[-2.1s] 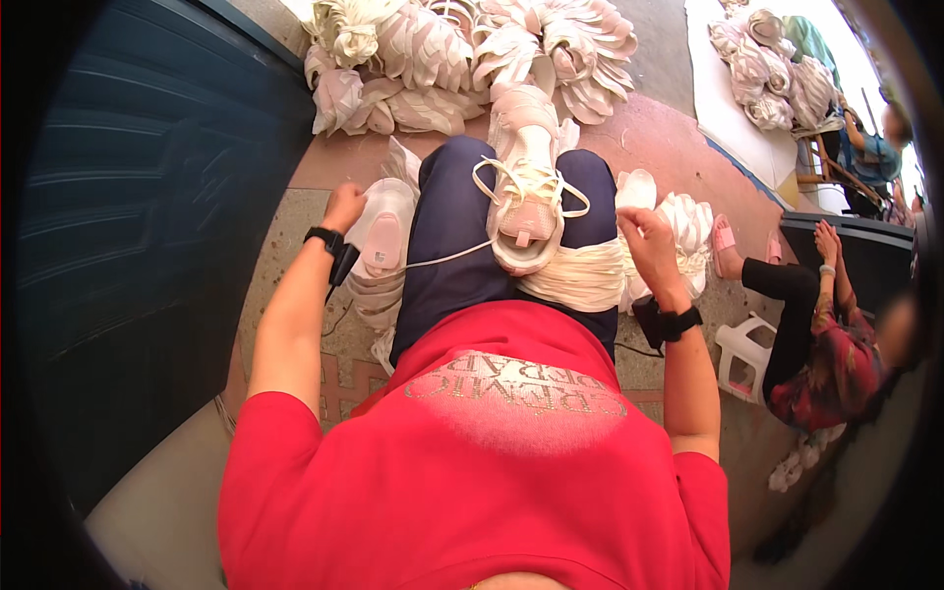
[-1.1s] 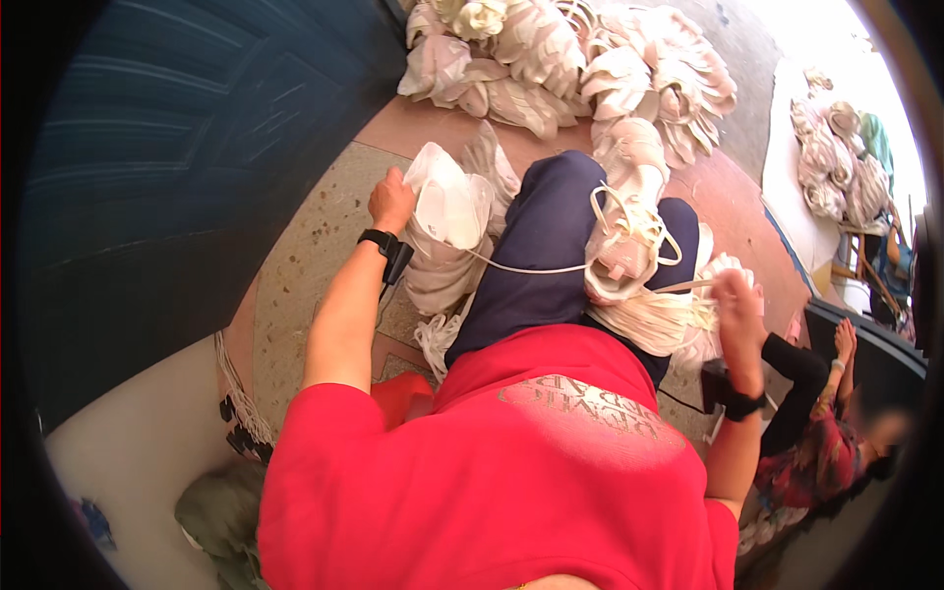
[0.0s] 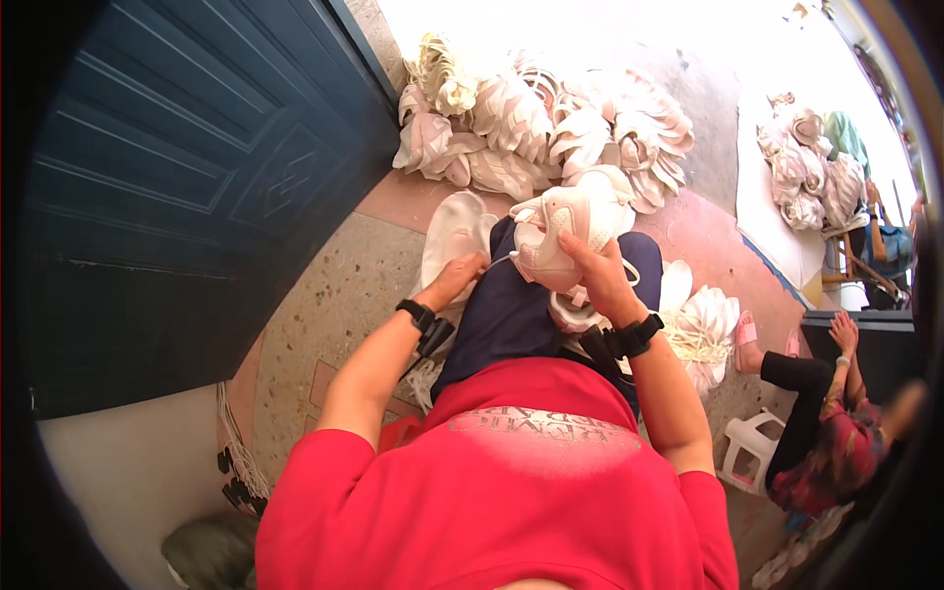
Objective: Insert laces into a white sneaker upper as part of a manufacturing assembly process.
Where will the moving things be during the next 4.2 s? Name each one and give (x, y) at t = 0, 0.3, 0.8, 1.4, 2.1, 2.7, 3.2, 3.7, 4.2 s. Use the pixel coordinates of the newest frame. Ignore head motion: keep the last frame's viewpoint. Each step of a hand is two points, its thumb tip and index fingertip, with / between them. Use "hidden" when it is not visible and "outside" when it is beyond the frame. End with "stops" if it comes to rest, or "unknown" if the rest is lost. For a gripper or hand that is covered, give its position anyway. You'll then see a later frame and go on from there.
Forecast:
white and pink sneaker upper: (561, 236) (581, 261) (589, 279) (577, 271) (589, 261) (593, 257) (587, 259) (593, 271) (595, 272)
thin white cord: (497, 261) (501, 274) (474, 286) hidden hidden (560, 284) stops
left hand: (485, 258)/(491, 266) (480, 280)/(469, 288) (544, 271)/(523, 267) (533, 290)/(520, 289) (548, 268)/(544, 266) (589, 207)/(577, 204) (585, 198)/(575, 193) (567, 281)/(542, 272) (564, 280)/(547, 282)
right hand: (565, 235)/(558, 223) (586, 266)/(576, 248) (614, 303)/(616, 312) (603, 308)/(587, 311) (614, 280)/(623, 278) (589, 283)/(591, 272) (589, 294)/(592, 288) (606, 297)/(621, 283) (628, 277)/(629, 269)

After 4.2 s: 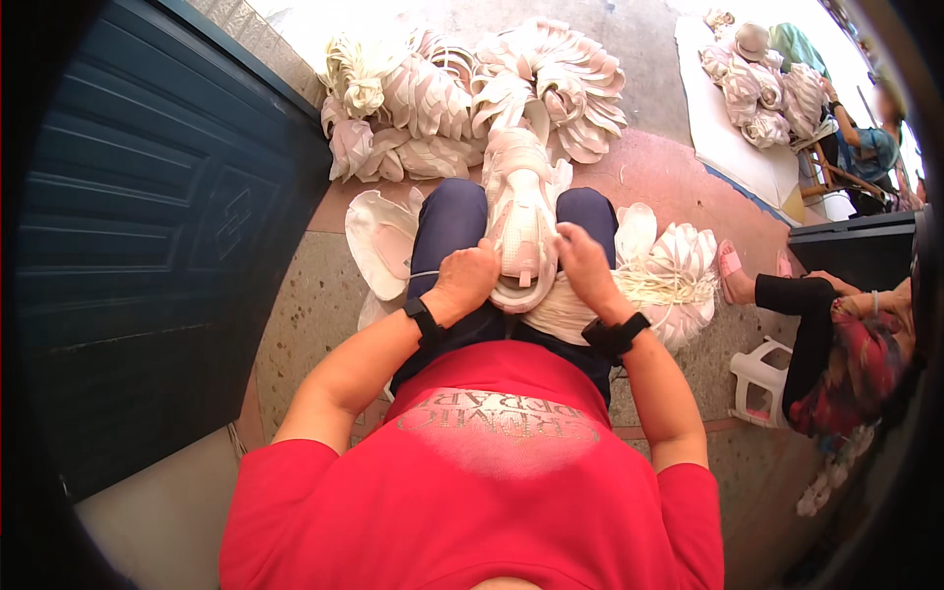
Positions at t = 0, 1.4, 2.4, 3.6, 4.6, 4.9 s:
flat white shoelace: hidden (525, 227) (563, 235) (584, 229) (583, 237) (576, 229)
left hand: (495, 252)/(479, 257) (509, 240)/(509, 265) (514, 209)/(507, 204) (519, 207)/(511, 203) (516, 207)/(507, 199) (510, 208)/(507, 193)
right hand: (559, 233)/(562, 224) (515, 275)/(508, 273) (558, 207)/(550, 205) (536, 202)/(537, 205) (533, 205)/(532, 208) (527, 202)/(524, 194)

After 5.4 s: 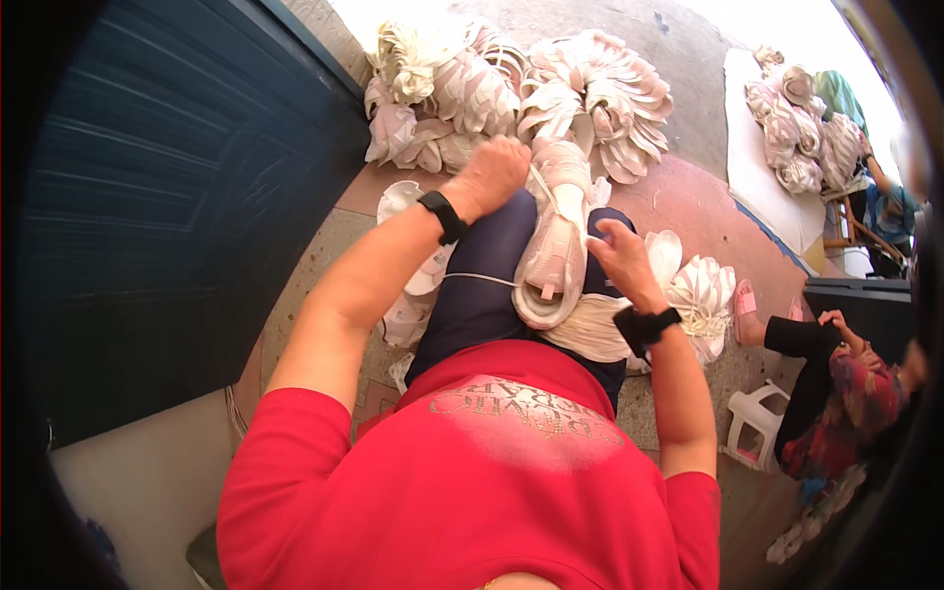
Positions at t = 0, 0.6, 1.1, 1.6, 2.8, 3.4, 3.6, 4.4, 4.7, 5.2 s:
flat white shoelace: (546, 192) (530, 216) (563, 216) (554, 215) (558, 217) (561, 219) (514, 209) (560, 216) (547, 210) (514, 189)
left hand: (509, 164)/(508, 161) (132, 195)/(137, 189) (513, 204)/(515, 198) (529, 215)/(526, 217) (537, 227)/(531, 223) (551, 228)/(545, 222) (571, 237)/(564, 234) (542, 237)/(528, 237) (542, 230)/(537, 214) (537, 220)/(542, 214)
right hand: (594, 243)/(603, 228) (877, 353)/(881, 342) (600, 248)/(597, 242) (583, 231)/(584, 231) (584, 241)/(582, 238) (587, 237)/(581, 234) (583, 240)/(580, 238) (593, 262)/(590, 263) (570, 229)/(566, 232) (545, 232)/(548, 232)

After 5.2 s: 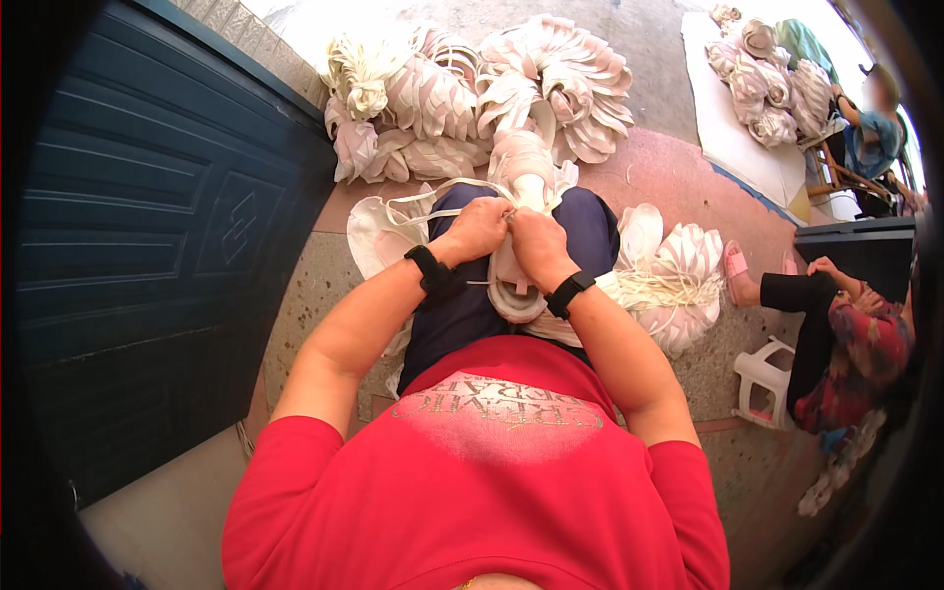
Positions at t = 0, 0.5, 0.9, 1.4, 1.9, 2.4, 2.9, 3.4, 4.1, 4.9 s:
flat white shoelace: (479, 189) (528, 211) (551, 209) (546, 211) (623, 137) (655, 120) (663, 189) (568, 208) (543, 257) (560, 208)
left hand: (506, 216)/(511, 209) (538, 249)/(543, 240) (550, 218)/(546, 219) (538, 226)/(535, 219) (539, 302)/(551, 267) (551, 294)/(562, 278) (518, 216)/(514, 210) (515, 208)/(512, 204) (512, 196)/(517, 191) (540, 190)/(533, 172)
right hand: (515, 227)/(519, 226) (559, 256)/(560, 270) (572, 214)/(556, 218) (554, 211)/(540, 215) outside unknown

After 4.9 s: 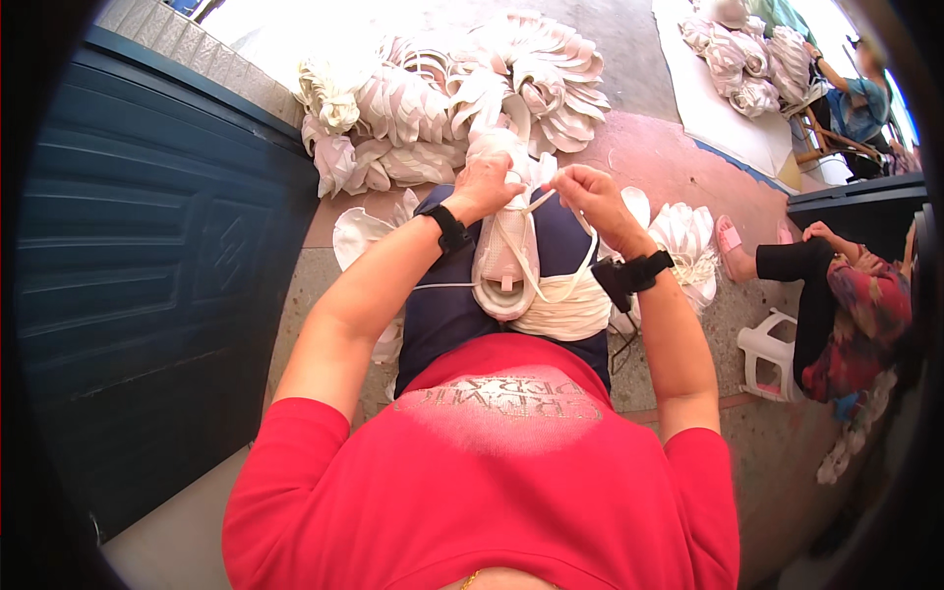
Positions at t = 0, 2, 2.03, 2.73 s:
flat white shoelace: (540, 202) (628, 125) (649, 139) (519, 217)
left hand: (519, 185)/(511, 168) (479, 212)/(474, 208) (485, 209)/(481, 206) (495, 210)/(491, 207)

